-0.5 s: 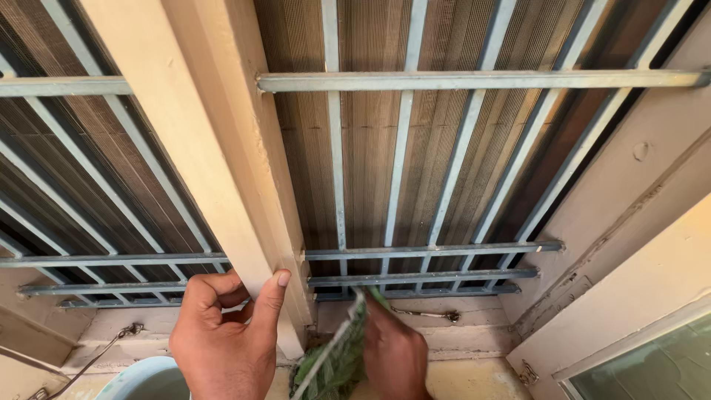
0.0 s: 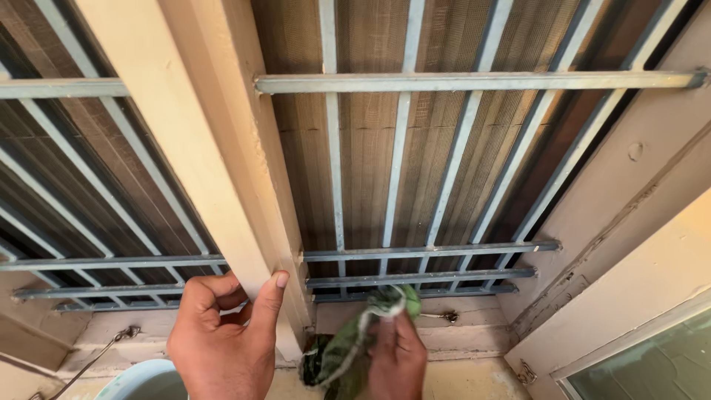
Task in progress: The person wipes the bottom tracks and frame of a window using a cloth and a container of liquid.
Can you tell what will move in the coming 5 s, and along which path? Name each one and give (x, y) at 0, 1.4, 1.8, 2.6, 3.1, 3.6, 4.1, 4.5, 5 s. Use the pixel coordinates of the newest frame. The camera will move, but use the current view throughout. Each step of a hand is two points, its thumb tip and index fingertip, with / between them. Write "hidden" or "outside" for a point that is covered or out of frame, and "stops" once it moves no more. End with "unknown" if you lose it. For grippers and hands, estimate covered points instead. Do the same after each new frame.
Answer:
green cleaning cloth: (353, 342) (362, 326) (367, 328) (369, 339) (373, 339) (372, 339) (381, 344) (432, 345) (423, 333)
left hand: (278, 280)/(247, 289) (273, 273)/(249, 273) (274, 281)/(247, 279) (290, 274)/(256, 288) (295, 276)/(259, 290) (296, 278)/(261, 292) (294, 282)/(258, 292) (294, 281)/(261, 280) (295, 281)/(263, 280)
right hand: (387, 319)/(385, 296) (383, 324)/(395, 291) (385, 323)/(396, 285) (386, 336)/(398, 285) (392, 336)/(400, 288) (385, 332)/(400, 284) (414, 315)/(417, 294) (466, 321)/(469, 309) (424, 313)/(424, 296)

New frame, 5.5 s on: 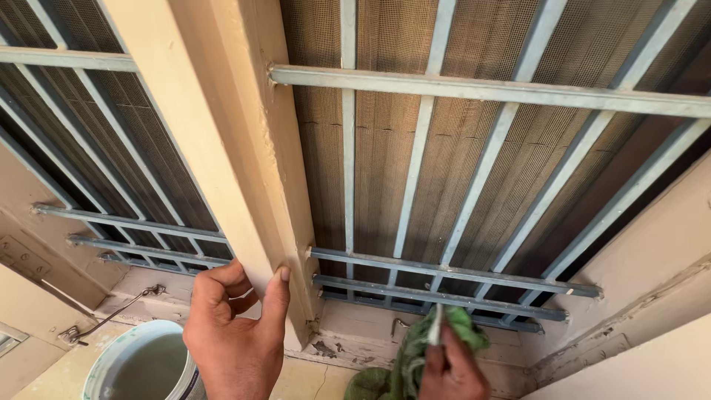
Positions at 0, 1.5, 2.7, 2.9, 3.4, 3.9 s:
green cleaning cloth: (416, 351) (425, 353) (446, 356) (448, 362) (453, 360) (448, 355)
right hand: (435, 342)/(444, 321) (462, 316)/(470, 300) (474, 348)/(515, 331) (495, 338)/(515, 318) (487, 340)/(518, 329) (471, 341)/(509, 326)

